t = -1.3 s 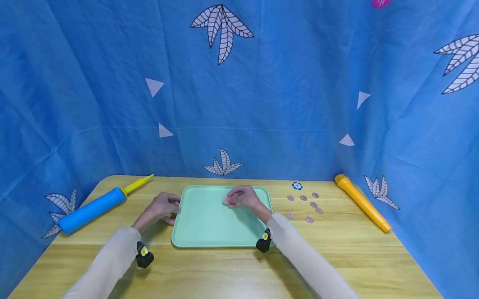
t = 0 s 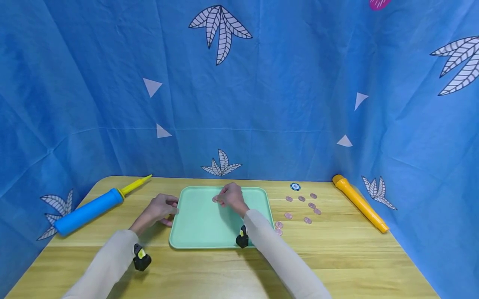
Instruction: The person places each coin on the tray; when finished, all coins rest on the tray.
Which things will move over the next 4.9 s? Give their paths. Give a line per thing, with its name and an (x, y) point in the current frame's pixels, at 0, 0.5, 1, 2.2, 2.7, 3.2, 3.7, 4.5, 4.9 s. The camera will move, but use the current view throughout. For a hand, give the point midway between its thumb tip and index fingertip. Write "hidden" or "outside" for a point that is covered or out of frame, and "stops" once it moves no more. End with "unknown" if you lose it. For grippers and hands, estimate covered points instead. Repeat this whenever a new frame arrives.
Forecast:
pink coin: (279, 232) (279, 232) (279, 232) (279, 232) (281, 231) (285, 221) (284, 218) (281, 210) (261, 203)
right hand: (218, 198) (220, 198) (226, 192) (278, 211) (278, 225) (284, 220) (284, 217) (283, 208) (264, 202)

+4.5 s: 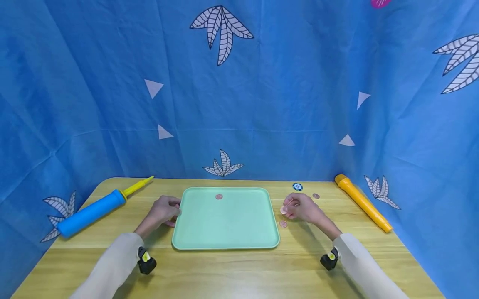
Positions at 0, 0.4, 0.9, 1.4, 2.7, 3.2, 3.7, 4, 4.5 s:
pink coin: (284, 210) (263, 204) (240, 206) (228, 206) (218, 204) stops
right hand: (285, 208) (266, 202) (244, 204) (230, 204) (223, 205) (224, 206) (226, 206) (225, 204) (236, 202)

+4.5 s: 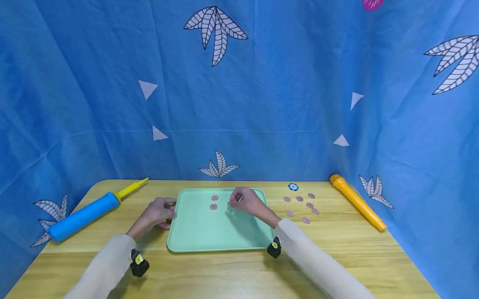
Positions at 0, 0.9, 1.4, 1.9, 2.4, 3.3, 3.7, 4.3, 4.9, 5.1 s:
pink coin: (279, 224) (279, 224) (279, 224) (281, 224) (281, 223) (260, 207) (238, 210) (217, 216) stops
right hand: (232, 203) (288, 203) (281, 218) (280, 221) (281, 222) (263, 205) (241, 208) (220, 212) stops

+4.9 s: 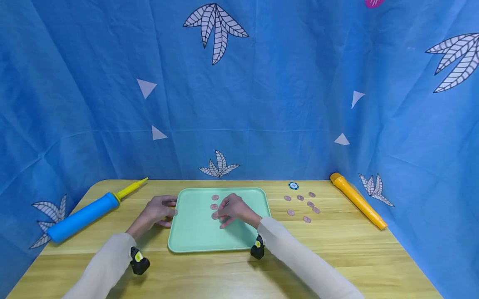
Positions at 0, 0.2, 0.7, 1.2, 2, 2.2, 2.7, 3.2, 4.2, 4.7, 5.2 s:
pink coin: (287, 198) (287, 198) (287, 198) (287, 198) (287, 198) (287, 198) (287, 198) (287, 198) (288, 199) (285, 195) (267, 197)
right hand: (219, 214) (220, 214) (219, 215) (219, 214) (267, 195) (279, 192) (290, 190) (289, 192) (289, 198) (286, 194) (270, 196)

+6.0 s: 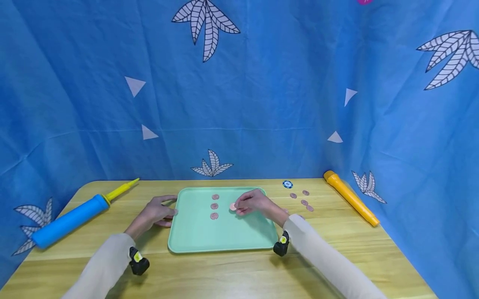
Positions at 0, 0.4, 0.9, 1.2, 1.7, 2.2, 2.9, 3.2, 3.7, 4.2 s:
pink coin: (234, 207) (223, 219) (217, 224) (216, 225) stops
right hand: (238, 205) (227, 216) (220, 222) (220, 224) (221, 226) (220, 226) (229, 212) (236, 207) (255, 200) (279, 197)

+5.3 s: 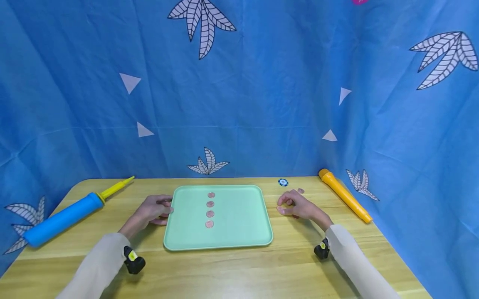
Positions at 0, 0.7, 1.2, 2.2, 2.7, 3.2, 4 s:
pink coin: (280, 208) (282, 207) (276, 205) (250, 210) (235, 223) (222, 230) (212, 235)
right hand: (280, 207) (282, 206) (277, 203) (253, 207) (238, 219) (226, 227) (215, 232)

